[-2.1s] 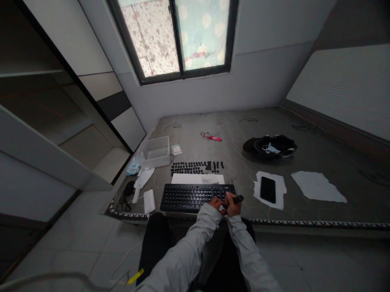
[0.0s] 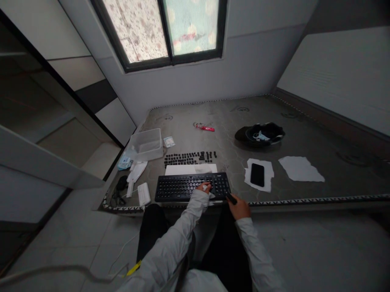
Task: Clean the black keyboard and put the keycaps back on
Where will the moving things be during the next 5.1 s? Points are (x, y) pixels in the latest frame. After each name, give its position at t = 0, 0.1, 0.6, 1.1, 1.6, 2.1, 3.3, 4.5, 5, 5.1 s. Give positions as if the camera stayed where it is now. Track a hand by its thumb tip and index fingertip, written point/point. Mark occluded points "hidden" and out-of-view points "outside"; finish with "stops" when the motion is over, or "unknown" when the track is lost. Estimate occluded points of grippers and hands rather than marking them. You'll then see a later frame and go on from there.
black-handled tool: (231, 198) (224, 201) (223, 201) (222, 200) (222, 198) (222, 195) (222, 198) (223, 194) stops
right hand: (228, 198)/(227, 194) (227, 204)/(223, 194) (229, 206)/(222, 195) (230, 204)/(221, 194) (227, 200)/(221, 196) (227, 198)/(223, 194) (228, 200)/(221, 194) (227, 199)/(223, 193) stops

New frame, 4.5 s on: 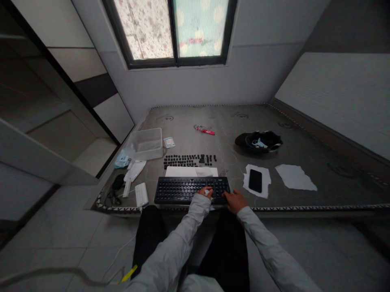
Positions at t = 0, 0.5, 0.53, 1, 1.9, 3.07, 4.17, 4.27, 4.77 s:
small white wipe: (207, 192) (206, 191) (206, 191) (206, 191) (215, 197) hidden (216, 200) stops
right hand: (228, 203)/(224, 197) (228, 201)/(224, 197) (228, 201)/(223, 197) (228, 200)/(224, 195) (223, 195)/(224, 194) (223, 199)/(224, 198) (228, 203)/(224, 198) (226, 202)/(224, 198) (225, 201)/(224, 197)

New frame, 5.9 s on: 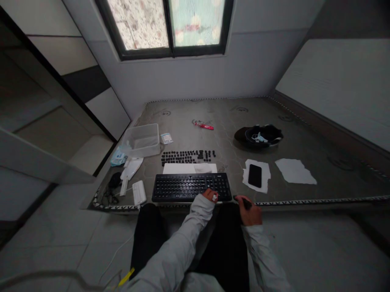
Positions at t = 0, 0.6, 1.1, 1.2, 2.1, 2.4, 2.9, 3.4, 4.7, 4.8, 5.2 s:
black-handled tool: (245, 203) (230, 201) (250, 206) (252, 207) (231, 203) (229, 203) (227, 202) (225, 199) (198, 170) (192, 170) (180, 170)
right hand: (238, 198)/(237, 201) (225, 194)/(226, 195) (242, 198)/(242, 201) (239, 197)/(247, 202) (224, 194)/(224, 194) (223, 196)/(223, 195) (225, 195)/(223, 195) (225, 195)/(223, 193) (196, 171)/(194, 168) (190, 171)/(188, 169) (179, 172)/(179, 172)

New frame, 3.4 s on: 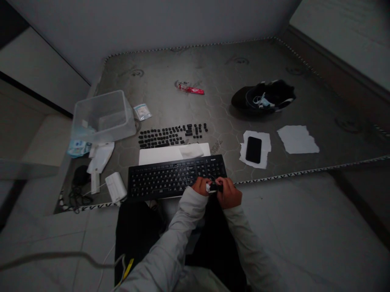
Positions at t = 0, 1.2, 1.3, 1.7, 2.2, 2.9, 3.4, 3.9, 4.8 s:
black-handled tool: (219, 187) (183, 157) (175, 158) (161, 158) (167, 159) stops
small white wipe: (208, 187) (207, 187) hidden hidden hidden (203, 186) (196, 183) (202, 185) (205, 185)
right hand: (219, 185)/(216, 182) (180, 161)/(176, 157) (172, 161)/(170, 158) (158, 162)/(158, 161) (177, 160)/(174, 157) (218, 185)/(216, 184) (217, 183)/(216, 183) (218, 184)/(216, 183) (215, 183)/(213, 181)

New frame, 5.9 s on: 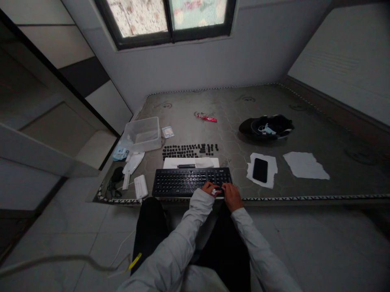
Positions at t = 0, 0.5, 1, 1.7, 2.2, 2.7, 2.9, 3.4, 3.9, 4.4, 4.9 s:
right hand: (223, 188)/(221, 188) (226, 191)/(221, 191) (238, 185)/(235, 186) (227, 195)/(228, 200) (225, 193)/(224, 193) (226, 192)/(226, 191) (226, 191)/(226, 190) (226, 188)/(226, 189) (225, 189)/(226, 191) (228, 193)/(227, 189) (225, 188)/(230, 184)

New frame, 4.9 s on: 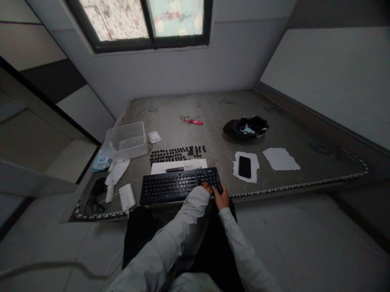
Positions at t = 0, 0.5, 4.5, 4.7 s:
right hand: (214, 188)/(218, 184) (214, 188)/(218, 184) (220, 199)/(219, 198) (220, 199)/(219, 198)

